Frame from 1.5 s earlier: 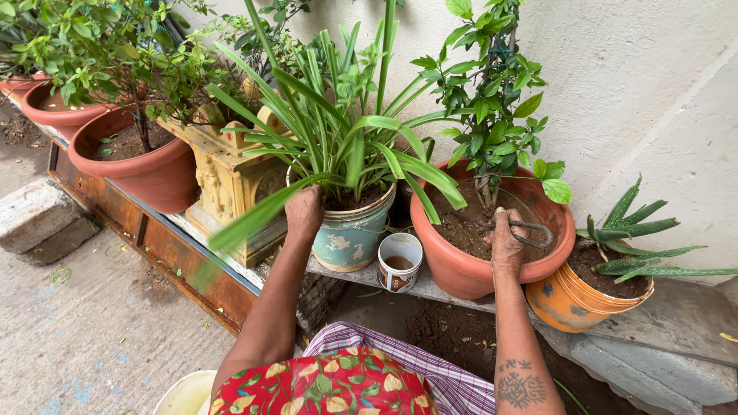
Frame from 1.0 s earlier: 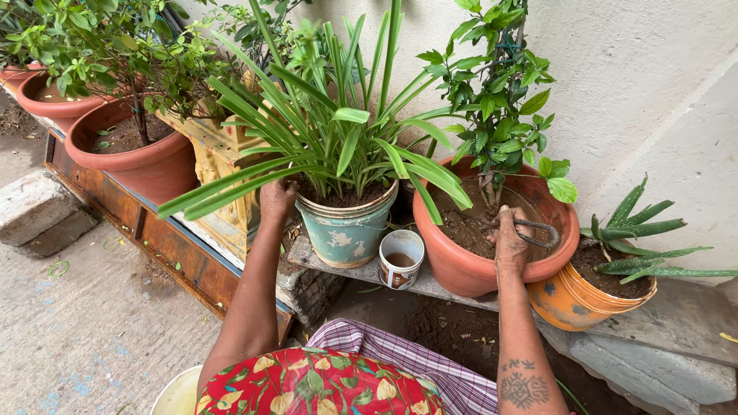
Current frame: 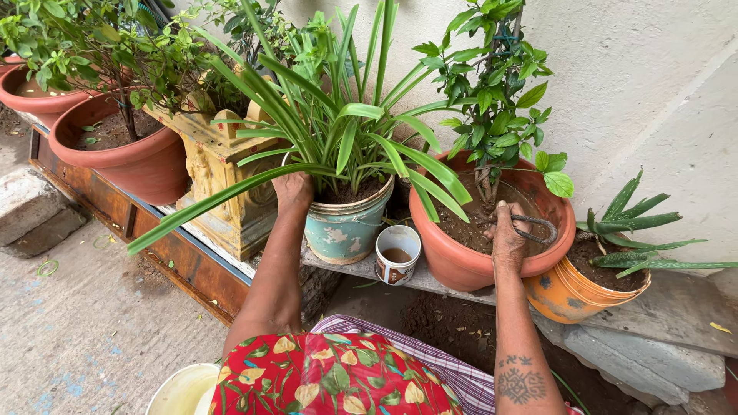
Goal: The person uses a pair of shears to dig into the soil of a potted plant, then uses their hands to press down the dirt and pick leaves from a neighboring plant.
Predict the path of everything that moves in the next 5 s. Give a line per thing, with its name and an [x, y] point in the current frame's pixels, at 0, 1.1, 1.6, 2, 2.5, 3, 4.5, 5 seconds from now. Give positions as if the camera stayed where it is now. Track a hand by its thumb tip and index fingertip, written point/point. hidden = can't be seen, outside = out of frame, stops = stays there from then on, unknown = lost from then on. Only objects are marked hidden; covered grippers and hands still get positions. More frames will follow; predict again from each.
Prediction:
metal shears with looped handle: [528, 227] [535, 234] [521, 225] [504, 248] [582, 265] [516, 252] [596, 271] [545, 253]
left hand: [300, 170]/[304, 160] [352, 188]/[348, 187] [365, 186]/[349, 185] stops
right hand: [502, 203]/[496, 215] [503, 208]/[494, 217] [485, 216]/[478, 220] [481, 233]/[475, 237] [549, 245]/[539, 253] [496, 241]/[498, 246] [556, 250]/[549, 260] [513, 240]/[505, 249]

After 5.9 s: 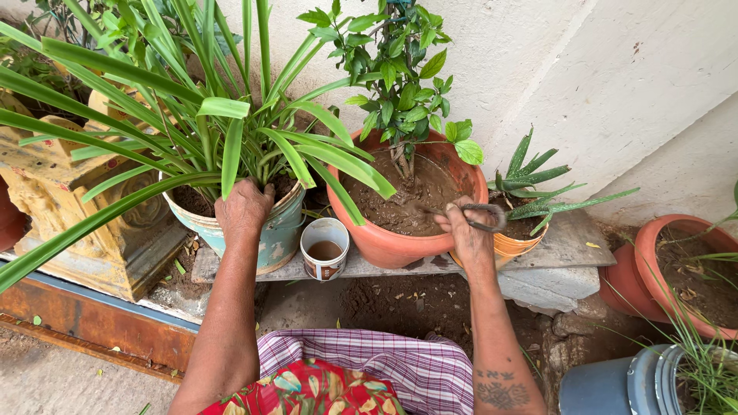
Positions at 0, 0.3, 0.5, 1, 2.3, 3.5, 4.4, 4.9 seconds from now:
metal shears with looped handle: [473, 216] [495, 237] [452, 218] [494, 183] [455, 165] [450, 166] [445, 178] [490, 196]
right hand: [452, 202]/[445, 213] [453, 234]/[452, 236] [421, 238]/[422, 234] [458, 205]/[455, 198] [424, 183]/[431, 188] [418, 182]/[418, 187] [411, 184]/[410, 191] [457, 199]/[462, 202]

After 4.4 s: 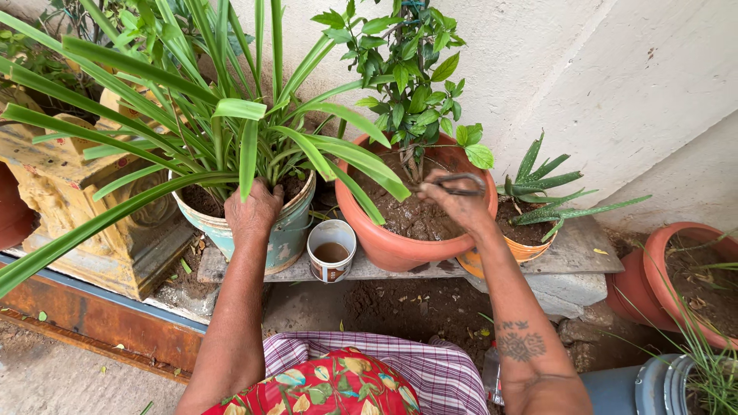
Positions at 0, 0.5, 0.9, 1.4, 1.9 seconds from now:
metal shears with looped handle: [454, 184] [500, 203] [500, 201] [507, 206] [504, 221]
right hand: [420, 189]/[419, 196] [466, 206]/[471, 208] [473, 205]/[477, 207] [469, 216]/[475, 215] [464, 229]/[472, 232]

